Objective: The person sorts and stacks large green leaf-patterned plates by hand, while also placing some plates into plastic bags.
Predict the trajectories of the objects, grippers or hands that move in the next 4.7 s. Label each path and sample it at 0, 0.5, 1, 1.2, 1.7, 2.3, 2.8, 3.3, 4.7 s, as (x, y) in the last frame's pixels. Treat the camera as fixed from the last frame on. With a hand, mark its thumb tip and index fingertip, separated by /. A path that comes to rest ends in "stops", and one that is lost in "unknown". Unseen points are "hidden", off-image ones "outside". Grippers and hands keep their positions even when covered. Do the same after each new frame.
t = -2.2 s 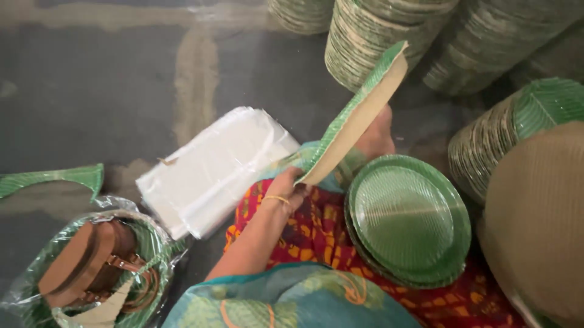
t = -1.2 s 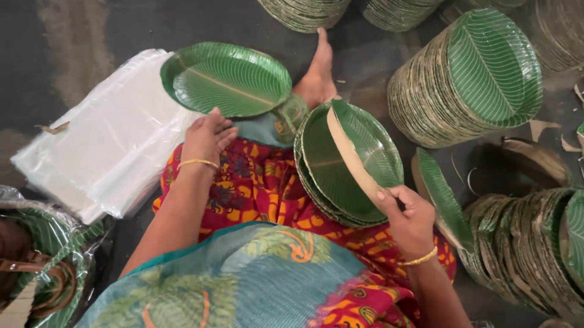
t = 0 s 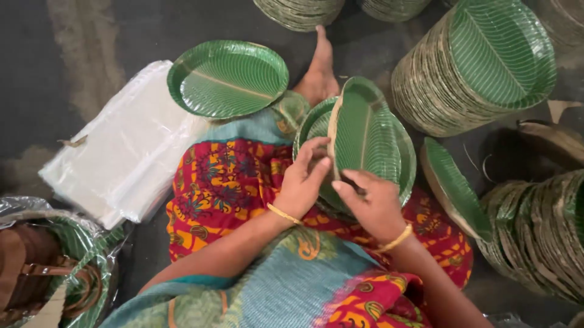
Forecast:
green leaf-patterned plate: (367, 141) (368, 142) (367, 155) (359, 157) hidden hidden hidden hidden hidden
green leaf-patterned plate: (455, 189) (455, 189) (455, 189) (450, 187) (369, 160) (484, 262) (521, 272) hidden hidden
small stack of green plates: (354, 157) (354, 157) (366, 160) (357, 161) (366, 166) (472, 263) (506, 272) (527, 281) (527, 292)
left hand: (329, 162)/(328, 141) (343, 176)/(336, 143) (314, 158)/(298, 141) (319, 163)/(296, 142) (314, 161)/(310, 146) (443, 213)/(446, 183) (440, 217)/(433, 201) (441, 225)/(432, 218) (448, 232)/(434, 223)
right hand: (338, 187)/(344, 173) (361, 189)/(360, 169) (417, 186)/(430, 176) (440, 212)/(448, 207) (341, 216)/(340, 205) (426, 247)/(448, 220) (425, 253)/(450, 224) (434, 255)/(460, 228) (437, 262)/(465, 236)

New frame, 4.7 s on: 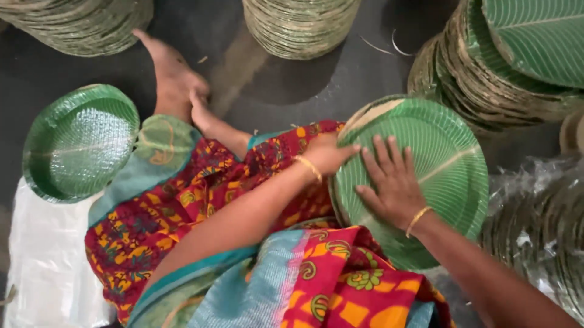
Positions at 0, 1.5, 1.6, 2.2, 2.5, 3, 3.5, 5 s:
green leaf-patterned plate: (81, 143) (81, 143) (81, 143) (81, 143) (81, 143) (81, 143) (81, 143) (60, 164)
small stack of green plates: (409, 182) (214, 209) (220, 199) (219, 177) (218, 173) (210, 174) (207, 175) (371, 142)
left hand: (359, 149)/(350, 146) (203, 115)/(197, 85) (234, 119)/(222, 86) (236, 122)/(208, 77) (234, 122)/(207, 78) (227, 120)/(200, 77) (225, 122)/(197, 78) (141, 157)/(141, 159)
right hand: (359, 187)/(366, 148) (285, 235)/(289, 215) (298, 236)/(295, 208) (314, 195)/(309, 177) (310, 192)/(306, 178) (303, 200)/(294, 185) (296, 197)/(293, 182) (354, 181)/(347, 165)

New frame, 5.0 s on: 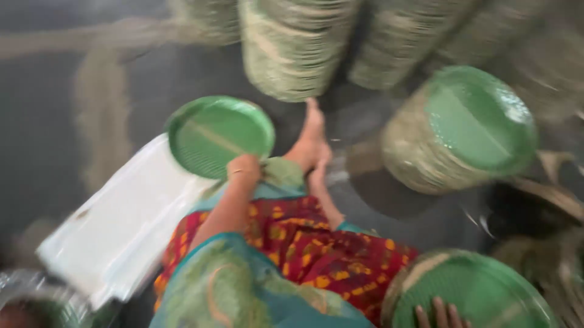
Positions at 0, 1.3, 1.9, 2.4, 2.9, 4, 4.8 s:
small stack of green plates: (470, 301) outside stops
clear plastic bag: hidden hidden (168, 209) (167, 210) (166, 206) (302, 228) (338, 174)
left hand: (256, 166)/(254, 167) (261, 179)/(259, 171) (135, 216)/(133, 214) (136, 217)/(136, 219) (163, 208)/(153, 205) (333, 256)/(333, 253) (290, 113)/(283, 118)
right hand: (413, 318)/(416, 299) (429, 318)/(418, 303) unknown

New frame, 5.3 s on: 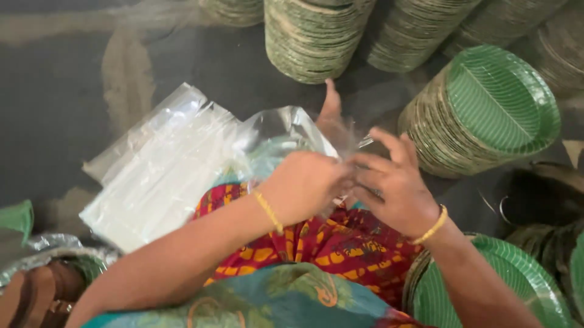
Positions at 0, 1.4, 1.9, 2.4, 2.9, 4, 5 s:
small stack of green plates: (484, 290) (484, 290) (484, 290) (484, 290) (484, 290) (398, 233) outside
clear plastic bag: (297, 155) (317, 182) (302, 178) (370, 166) (365, 175) (368, 237) outside
clear plastic bag: hidden hidden hidden (346, 197) (358, 164) (407, 195) (407, 195)
left hand: (344, 192)/(335, 187) (323, 186)/(320, 183) (327, 97)/(314, 87) (304, 155)/(317, 134) (348, 185)/(357, 176) (284, 243)/(292, 229) (337, 157)/(345, 147)
right hand: (353, 188)/(357, 164) (333, 195)/(338, 186) (327, 207)/(327, 186) (447, 175)/(447, 171) (409, 178)/(402, 167) outside outside

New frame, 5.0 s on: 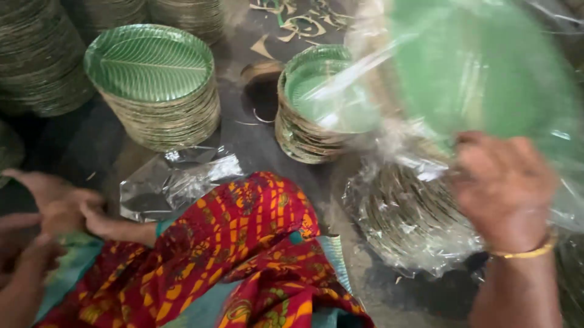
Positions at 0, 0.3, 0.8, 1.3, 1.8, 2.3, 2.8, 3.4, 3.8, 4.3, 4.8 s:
small stack of green plates: (474, 77) (511, 128) (516, 149) hidden hidden hidden hidden hidden hidden hidden hidden
clear plastic bag: (461, 91) (502, 134) (508, 152) hidden hidden hidden hidden hidden hidden hidden hidden
medium stack of green plates: (153, 87) (153, 87) (153, 87) (153, 87) (153, 87) (153, 87) (153, 87) (153, 87) (153, 87) (168, 96) (147, 134)
green leaf-patterned plate: (150, 64) (150, 64) (150, 64) (150, 64) (150, 64) (150, 64) (150, 64) (150, 64) (150, 64) (167, 81) (143, 118)
left hand: (41, 239)/(38, 223) (113, 220)/(106, 201) (156, 216)/(153, 203) (163, 247)/(160, 242) (140, 258)/(133, 247) (23, 216)/(30, 213) (11, 212)/(19, 209) (18, 256)/(23, 253) (40, 304)/(28, 305) outside outside
right hand: (460, 159)/(456, 157) (456, 168)/(464, 162) (474, 150)/(485, 123) (318, 111)/(316, 92) (225, 192)/(223, 189) (131, 218)/(124, 224) (132, 217)/(117, 228) (165, 220)/(148, 236) (257, 206)/(242, 180) (191, 134)/(185, 122) (213, 147)/(199, 127)

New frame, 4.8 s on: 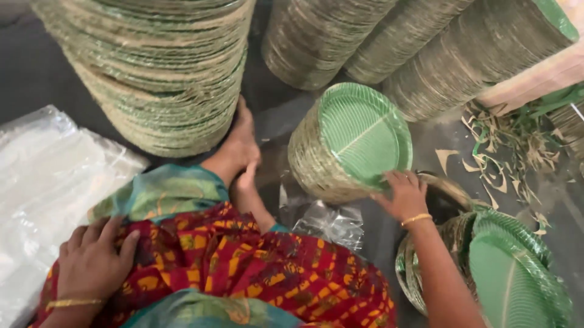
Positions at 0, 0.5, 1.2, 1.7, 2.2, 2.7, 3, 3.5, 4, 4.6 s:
green leaf-patterned plate: hidden (367, 146) (317, 251) (320, 245) (231, 194) (266, 231) (266, 230) (283, 250) hidden hidden
green leaf-patterned plate: (366, 135) (370, 142) (325, 248) (327, 242) (335, 233) (550, 308) (488, 236) (284, 240) (265, 244) (259, 241)
green leaf-patterned plate: hidden hidden (415, 181) (415, 181) (415, 181) (415, 181) (415, 181) (415, 181) (381, 147) (371, 135)
left hand: (135, 235)/(118, 218) (162, 250)/(151, 230) (302, 275)/(304, 232) (306, 275)/(310, 232) (159, 217)/(154, 218) (221, 233)/(216, 204) (217, 249)/(212, 207) (240, 258)/(225, 215) (217, 263)/(204, 229) (216, 263)/(202, 227)
right hand: (378, 194)/(386, 173) (362, 177)/(363, 173) (313, 290)/(302, 268) (320, 276)/(303, 262) (336, 267)/(333, 249) (468, 289)/(480, 281) (464, 294)/(461, 286) (275, 308)/(265, 302) (370, 176)/(372, 171) (381, 159)/(383, 157)

